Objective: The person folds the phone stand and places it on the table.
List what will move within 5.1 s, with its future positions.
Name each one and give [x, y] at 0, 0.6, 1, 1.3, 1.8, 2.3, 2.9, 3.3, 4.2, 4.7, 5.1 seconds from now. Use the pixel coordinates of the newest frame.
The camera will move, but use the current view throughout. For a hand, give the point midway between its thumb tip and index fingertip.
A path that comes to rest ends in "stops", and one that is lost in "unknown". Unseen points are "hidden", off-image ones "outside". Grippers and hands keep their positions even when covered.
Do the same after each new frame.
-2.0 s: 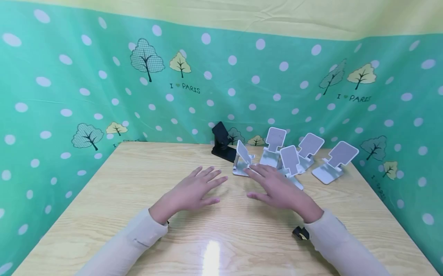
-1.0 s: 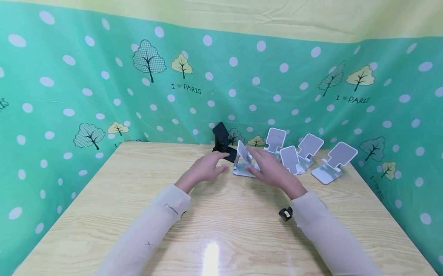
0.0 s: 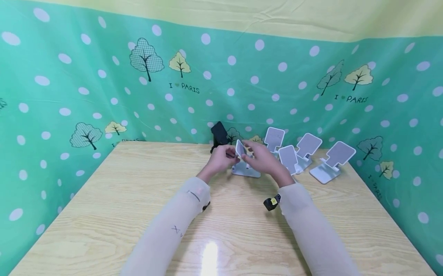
white folding phone stand: [242, 159] [240, 163] [238, 162] [235, 163] [234, 164] [235, 160] [234, 156] [233, 156] [233, 150] stops
left hand: [236, 157] [232, 155] [229, 153] [228, 153] [230, 153] [223, 154] [223, 165] [222, 165] [223, 158] stops
right hand: [239, 148] [239, 145] [237, 142] [232, 146] [233, 149] [234, 144] [235, 139] [234, 140] [233, 135] stops

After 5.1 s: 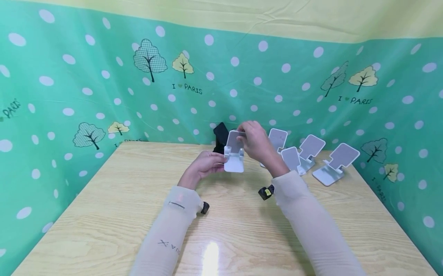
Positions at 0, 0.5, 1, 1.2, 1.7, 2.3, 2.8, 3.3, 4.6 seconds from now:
left hand: [225, 161] [225, 161] [225, 161] [225, 161] [224, 160] [221, 157] [221, 156] [220, 155] [218, 153]
right hand: [235, 135] [237, 135] [237, 135] [237, 136] [236, 136] [233, 138] [233, 143] [231, 148] [231, 159]

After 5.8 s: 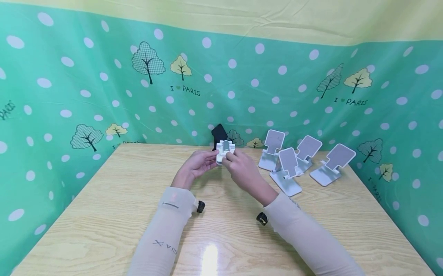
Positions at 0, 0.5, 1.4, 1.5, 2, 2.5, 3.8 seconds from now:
white folding phone stand: [224, 151] [223, 151] [219, 155] [216, 155] [199, 156] [181, 156] [148, 162]
left hand: [216, 153] [216, 154] [209, 155] [207, 155] [189, 158] [171, 158] [134, 163]
right hand: [223, 163] [223, 165] [226, 162] [229, 162] [252, 154] [280, 147] [292, 160]

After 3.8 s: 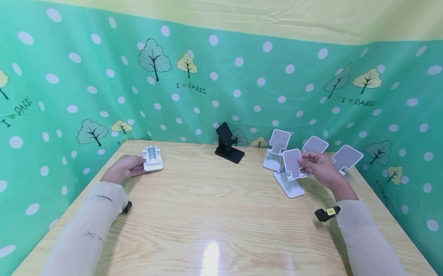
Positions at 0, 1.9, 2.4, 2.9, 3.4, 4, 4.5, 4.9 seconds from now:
white folding phone stand: [153, 159] hidden [144, 159] stops
white folding phone stand: [291, 173] [281, 171] [265, 155] [252, 147] [243, 142] [244, 137] [241, 137] [240, 138]
right hand: [298, 160] [288, 158] [272, 145] [256, 135] [247, 129] [247, 125] stops

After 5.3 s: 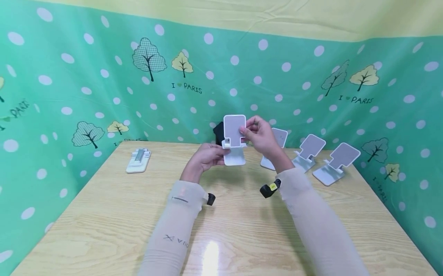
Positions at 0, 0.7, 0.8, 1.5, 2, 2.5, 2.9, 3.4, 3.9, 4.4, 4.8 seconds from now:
right hand: [241, 127] [240, 125] [240, 125] [240, 125] [240, 125] [241, 124] [241, 124] [241, 128] [239, 131] [237, 136] [236, 141]

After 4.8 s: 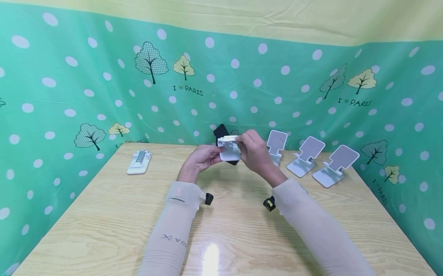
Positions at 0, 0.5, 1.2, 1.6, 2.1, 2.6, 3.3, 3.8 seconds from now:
white folding phone stand: [229, 148] [228, 148] [229, 145] [227, 144] [228, 144] [227, 143] [225, 145] [211, 149]
left hand: [222, 150] [220, 149] [217, 149] [216, 148] [217, 146] [217, 146] [216, 147] [200, 151]
right hand: [236, 142] [234, 146] [233, 145] [231, 150] [234, 153] [232, 155] [236, 151] [252, 142]

